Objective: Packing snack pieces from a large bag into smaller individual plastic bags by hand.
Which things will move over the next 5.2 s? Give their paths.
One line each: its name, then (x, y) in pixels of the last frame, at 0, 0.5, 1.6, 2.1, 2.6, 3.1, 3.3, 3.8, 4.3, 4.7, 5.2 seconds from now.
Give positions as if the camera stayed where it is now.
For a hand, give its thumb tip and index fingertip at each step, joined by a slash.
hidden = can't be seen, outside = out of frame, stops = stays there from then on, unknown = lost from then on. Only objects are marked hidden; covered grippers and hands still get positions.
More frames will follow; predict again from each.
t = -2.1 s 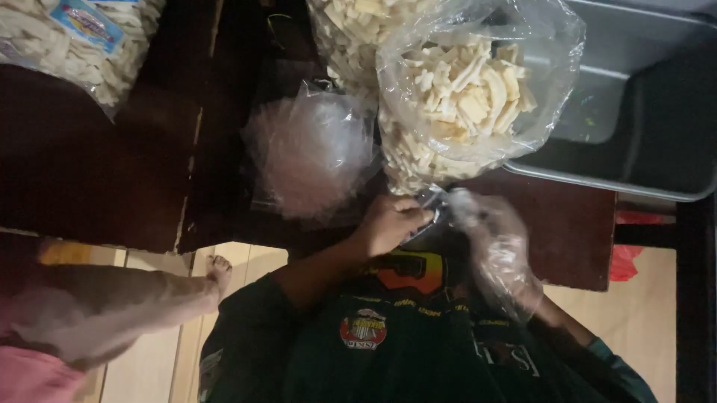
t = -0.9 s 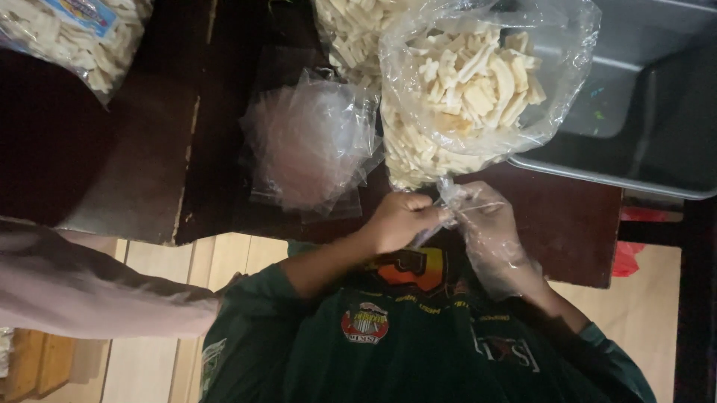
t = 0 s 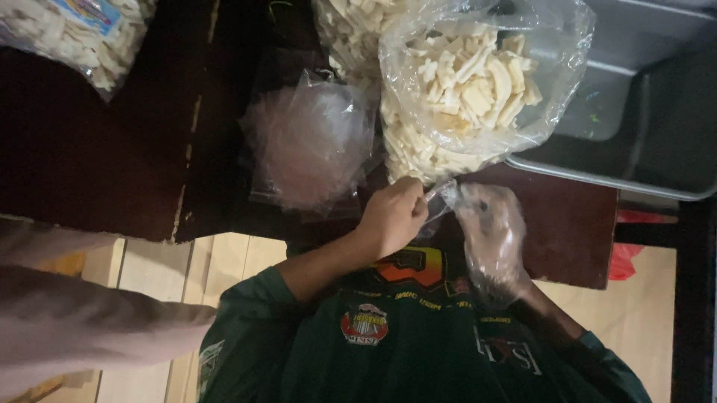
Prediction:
small clear plastic bag: (438, 206) (434, 217) (387, 208) (404, 209) (424, 209) (434, 202) (443, 197) (451, 200) (448, 201) (447, 209) (447, 201)
left hand: (420, 202)/(413, 210) (429, 204)/(427, 215) (440, 236)/(465, 223) (439, 242)/(452, 198) (438, 246)/(432, 173) (451, 235)/(445, 161) (457, 230)/(450, 157) (463, 239)/(462, 162) (462, 233)/(461, 158) (463, 236)/(466, 163) (461, 237)/(463, 157)
right hand: (454, 199)/(465, 193) (436, 206)/(440, 214) (426, 222)/(431, 210) (417, 247)/(420, 224) (490, 221)/(498, 197) (510, 70)/(513, 100) (569, 88)/(578, 73) (561, 156)/(572, 155) (525, 94)/(526, 109) (483, 174)/(480, 179) (477, 87)/(462, 67)

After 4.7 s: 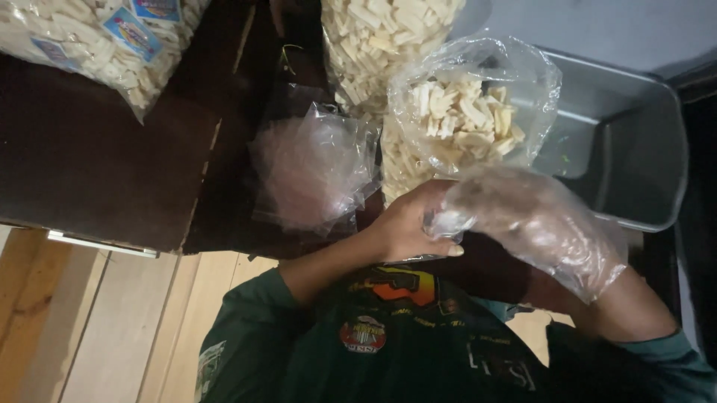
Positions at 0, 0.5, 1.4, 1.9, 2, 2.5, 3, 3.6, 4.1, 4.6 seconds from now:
handful of pale snack sticks: hidden hidden (471, 125) (496, 134) (459, 194) hidden hidden hidden hidden hidden
right hand: (472, 198)/(468, 204) (469, 120)/(456, 104) (508, 128)/(486, 116) (507, 143)/(515, 117) (483, 195)/(473, 176) (441, 148)/(437, 121) (476, 157)/(485, 145) (441, 138)/(454, 125) (506, 199)/(463, 191) (457, 147)/(455, 122)

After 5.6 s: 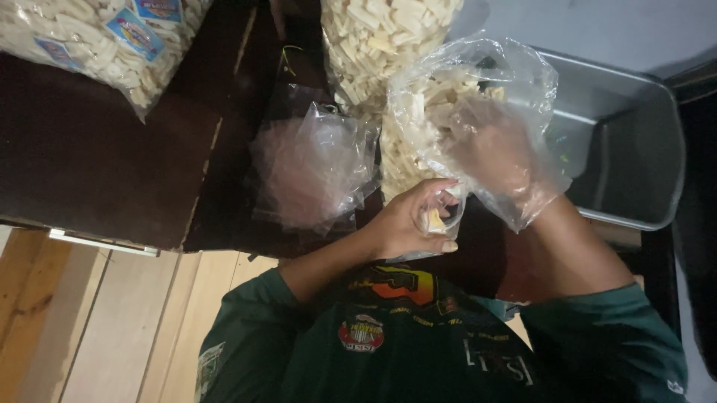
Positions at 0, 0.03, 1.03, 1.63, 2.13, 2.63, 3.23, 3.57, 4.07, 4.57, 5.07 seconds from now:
small clear plastic bag: (438, 218) (438, 218) (443, 231) (444, 233) (442, 231) (442, 216) (443, 214) (438, 220) (435, 229) (439, 220) (438, 217)
left hand: (451, 254)/(453, 181) (451, 254)/(452, 181) (453, 253)/(465, 190) (450, 262)/(466, 204) (448, 263)/(465, 218) (447, 256)/(456, 191) (447, 247)/(458, 190) (450, 242)/(467, 187) (440, 253)/(465, 204) (443, 246)/(462, 196) (443, 241)/(462, 191)
right hand: (429, 144)/(435, 122) (430, 142)/(436, 120) (470, 232)/(448, 206) (480, 245)/(452, 226) (468, 253)/(459, 242) (484, 147)/(475, 113) (494, 110)/(496, 90) (470, 212)/(464, 194) (461, 244)/(444, 222) (474, 128)/(489, 148) (520, 118)/(504, 145)

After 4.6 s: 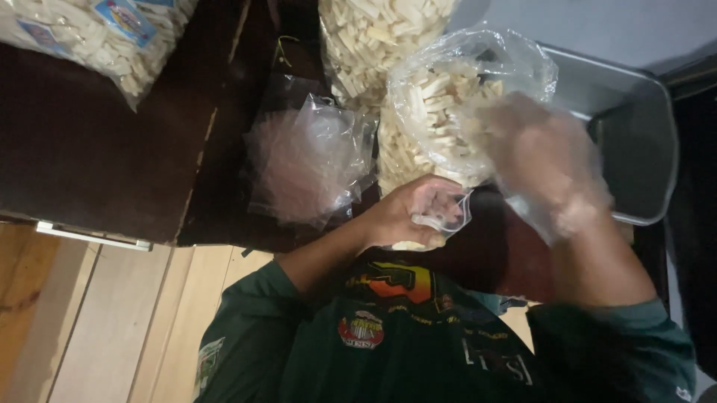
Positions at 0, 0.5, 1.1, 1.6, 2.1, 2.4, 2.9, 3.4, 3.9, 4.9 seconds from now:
small clear plastic bag: (437, 217) (436, 214) (437, 216) (432, 218) (431, 216) (432, 218) (434, 216) (430, 216) (421, 229) (437, 230)
right hand: (474, 125)/(488, 145) (522, 115)/(504, 142) (512, 168)/(504, 137) (478, 86)/(445, 66) (518, 117)/(491, 109) (480, 187)/(433, 196) (462, 136)/(455, 106) (466, 114)/(478, 88) (471, 236)/(436, 207) (576, 255)/(448, 205)

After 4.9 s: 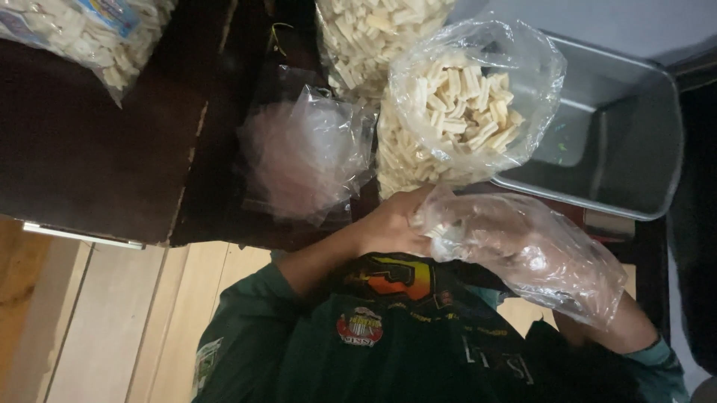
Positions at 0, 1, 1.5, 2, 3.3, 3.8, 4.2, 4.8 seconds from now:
small clear plastic bag: (437, 226) (437, 214) (446, 216) (443, 217) (435, 226) (440, 212) (434, 211) (431, 211)
left hand: (441, 248)/(453, 190) (439, 235)/(456, 191) (443, 240)/(464, 191) (441, 238)/(461, 191) (440, 248)/(460, 184) (438, 239)/(458, 188) (436, 230)/(450, 180) (438, 223)/(448, 174)
right hand: (586, 263)/(450, 205) (513, 139)/(498, 116) (463, 118)/(445, 95) (474, 89)/(450, 85) (456, 218)/(445, 201) (570, 162)/(501, 115) (492, 142)/(460, 103) (444, 127)/(443, 97)

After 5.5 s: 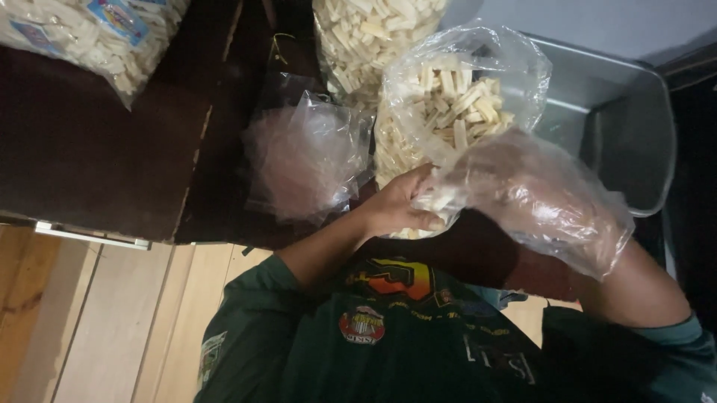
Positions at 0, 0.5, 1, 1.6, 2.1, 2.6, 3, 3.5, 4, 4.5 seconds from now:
small clear plastic bag: (431, 207) (430, 209) (432, 208) (427, 205) (427, 207) (434, 203) (431, 204) (430, 206) (433, 204) (447, 199)
left hand: (441, 221)/(437, 162) (439, 229)/(451, 170) (437, 227)/(455, 182) (436, 215)/(451, 176) (440, 213)/(451, 174) (436, 216)/(451, 179) (435, 213)/(449, 177) (436, 212)/(421, 199) (434, 209)/(445, 166) (443, 220)/(449, 189)
right hand: (457, 192)/(443, 177) (454, 208)/(437, 187) (510, 49)/(469, 58) (477, 78)/(477, 97) (465, 188)/(458, 172) (462, 75)/(456, 69) (456, 89)/(450, 89) (454, 177)/(447, 168) (454, 201)/(452, 183) (473, 184)/(478, 170)

